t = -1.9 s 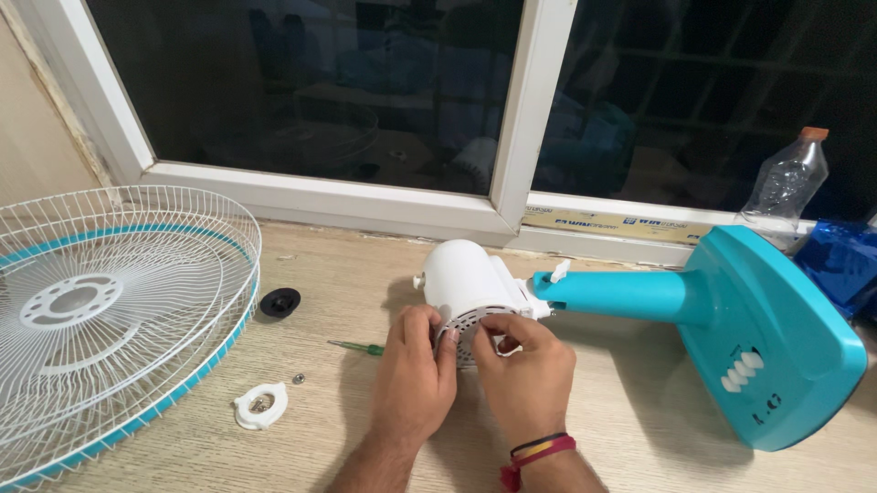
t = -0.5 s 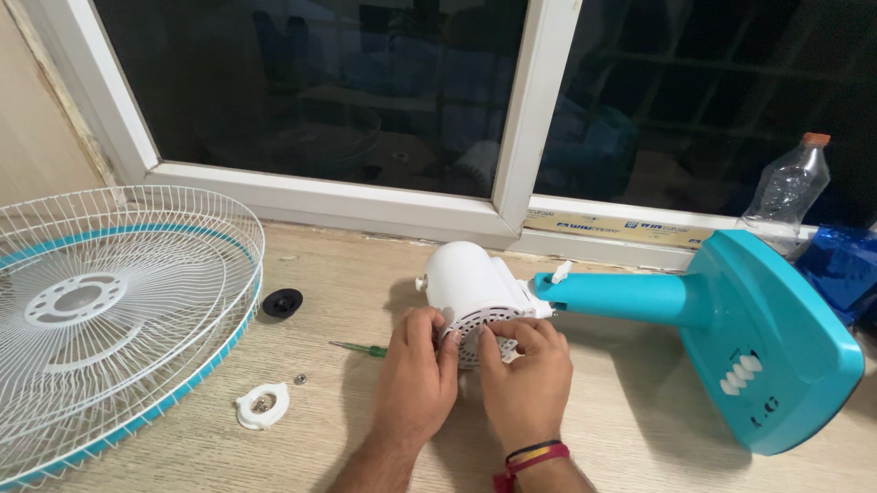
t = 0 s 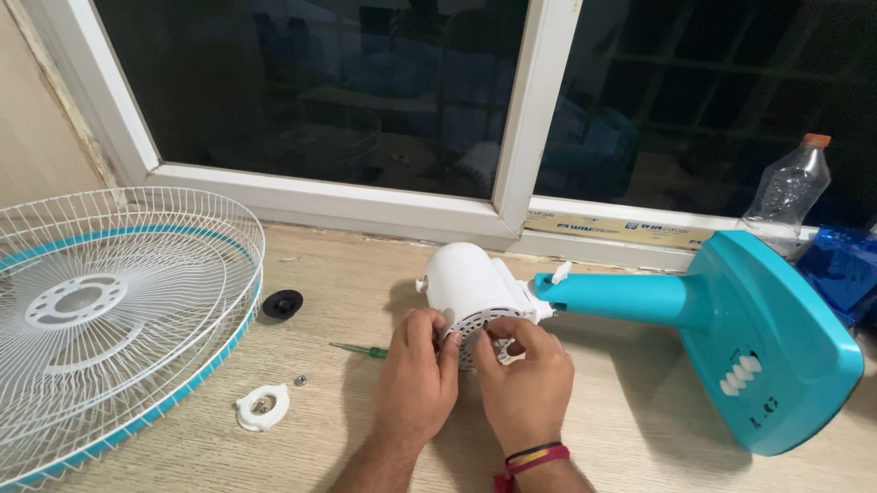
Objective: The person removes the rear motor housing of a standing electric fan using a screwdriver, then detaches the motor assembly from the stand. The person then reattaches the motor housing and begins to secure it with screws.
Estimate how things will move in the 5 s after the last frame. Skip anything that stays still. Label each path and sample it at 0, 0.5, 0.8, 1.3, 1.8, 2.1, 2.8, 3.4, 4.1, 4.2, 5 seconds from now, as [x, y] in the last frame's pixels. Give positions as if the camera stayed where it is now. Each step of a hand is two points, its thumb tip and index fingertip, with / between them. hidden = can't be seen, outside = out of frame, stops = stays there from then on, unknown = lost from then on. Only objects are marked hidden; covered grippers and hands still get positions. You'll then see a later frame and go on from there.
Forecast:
teal table fan body with white motor: [603, 294] [603, 294] [603, 294] [603, 294] [601, 298] [614, 303] [607, 324] [527, 307] [497, 360] [501, 365] [501, 344]
left hand: [456, 337]/[439, 322] [457, 335]/[438, 321] [456, 335]/[439, 319] [456, 338]/[440, 321] [458, 344]/[429, 325] [498, 366]/[480, 398] [456, 330]/[470, 365] [471, 150]/[464, 186] [577, 198]/[528, 225] [584, 210]/[537, 219] [675, 296]/[643, 103]
right hand: [479, 334]/[491, 331] [484, 334]/[490, 326] [482, 336]/[492, 328] [482, 332]/[501, 322] [566, 333]/[562, 326] [560, 368]/[556, 358] [587, 363]/[592, 280] [492, 325]/[529, 281] [532, 349]/[540, 301] [587, 299]/[614, 232] [537, 318]/[593, 103]

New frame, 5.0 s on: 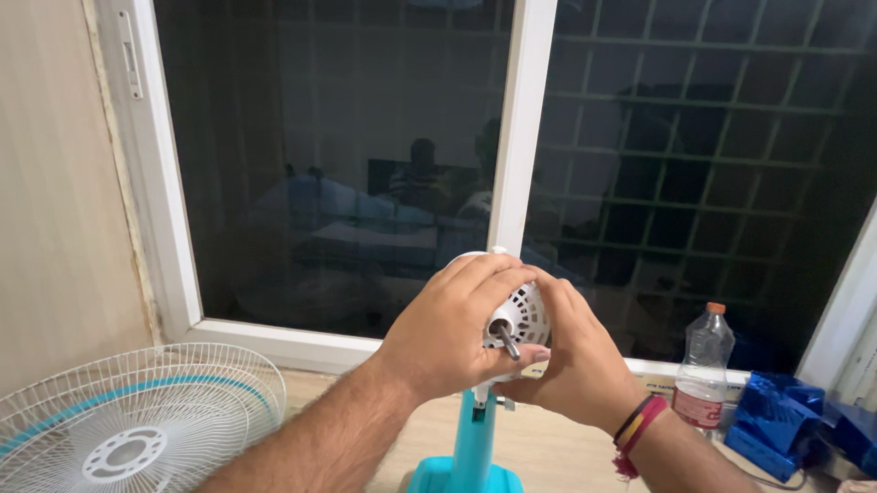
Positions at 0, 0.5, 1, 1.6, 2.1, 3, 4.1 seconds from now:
small metal screw: hidden hidden hidden [583, 370] [563, 359] [520, 335] [518, 329]
left hand: [553, 366]/[532, 274] [545, 369]/[522, 275] [509, 340]/[519, 275] [506, 339]/[521, 275] [507, 340]/[520, 276] [512, 340]/[522, 276] [515, 341]/[525, 277]
right hand: [496, 393]/[516, 267] [500, 391]/[512, 267] [555, 363]/[554, 332] [589, 358]/[572, 370] [582, 340]/[569, 326] [523, 341]/[524, 335] [525, 339]/[530, 330]

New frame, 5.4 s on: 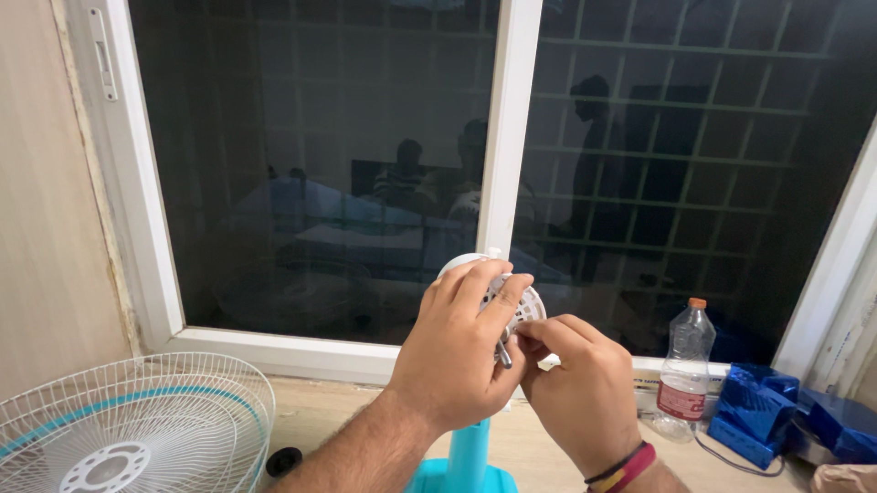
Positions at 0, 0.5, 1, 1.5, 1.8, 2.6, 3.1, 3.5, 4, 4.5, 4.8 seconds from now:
left hand: [514, 346]/[524, 280] [514, 343]/[524, 281] [527, 343]/[526, 281] [533, 348]/[525, 286] [532, 346]/[525, 285] [534, 377]/[528, 287] [535, 386]/[528, 285] [534, 380]/[527, 286] [530, 383]/[527, 287] [534, 377]/[522, 283] [532, 374]/[523, 281]

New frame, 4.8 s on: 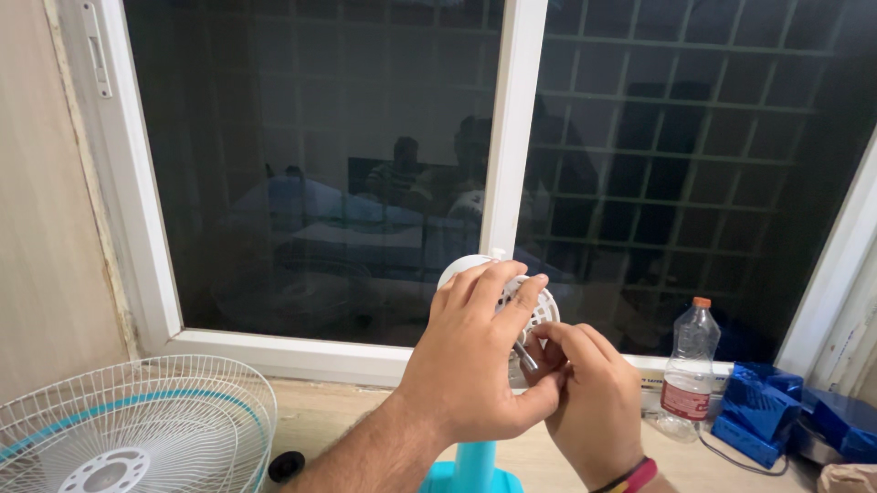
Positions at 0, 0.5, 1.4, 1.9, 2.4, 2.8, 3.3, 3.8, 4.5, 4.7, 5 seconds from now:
teal table fan body with white motor: [476, 445] [477, 445] [476, 446] [476, 447] [477, 446] [476, 446] [476, 446] [476, 448] [476, 427] stops
left hand: [545, 381]/[535, 286] [546, 378]/[534, 286] [545, 376]/[534, 286] [546, 379]/[536, 288] [544, 379]/[533, 287] [543, 378]/[532, 289] [541, 377]/[534, 288] [527, 378]/[535, 290] [520, 346]/[517, 279] [519, 348]/[517, 274] [513, 355]/[527, 285]
right hand: [541, 361]/[540, 331] [538, 362]/[544, 330] [554, 367]/[540, 328] [542, 356]/[541, 326] [539, 349]/[546, 323] [537, 353]/[541, 330] [542, 358]/[546, 337] [539, 352]/[548, 330] [535, 343]/[543, 320] [543, 343]/[547, 324] [536, 351]/[542, 326]

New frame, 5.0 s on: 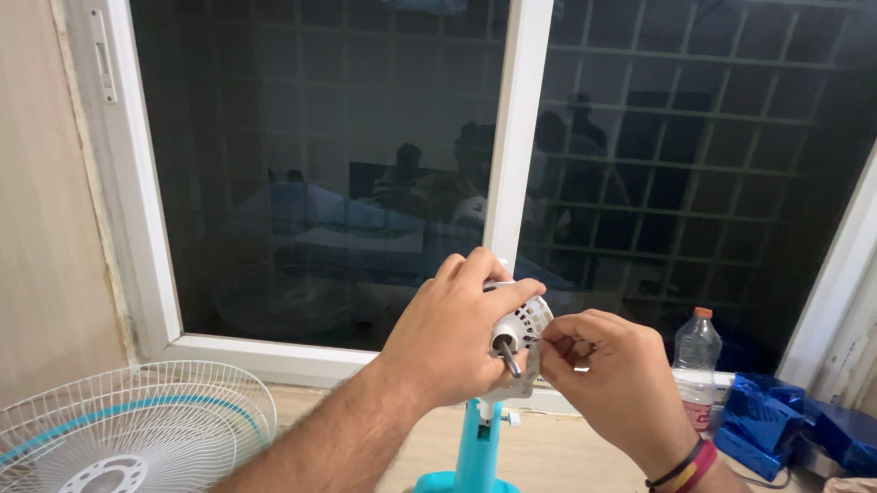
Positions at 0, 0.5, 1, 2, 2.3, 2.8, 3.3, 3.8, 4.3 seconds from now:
left hand: [517, 360]/[531, 291] [508, 356]/[537, 292] [503, 360]/[539, 292] [498, 366]/[534, 293] stops
right hand: [539, 357]/[544, 332] [537, 355]/[540, 332] [537, 353]/[543, 333] [532, 361]/[532, 340] [530, 358]/[531, 337] [539, 359]/[528, 340] [533, 356]/[532, 340] [532, 358]/[533, 335] [534, 358]/[535, 333]

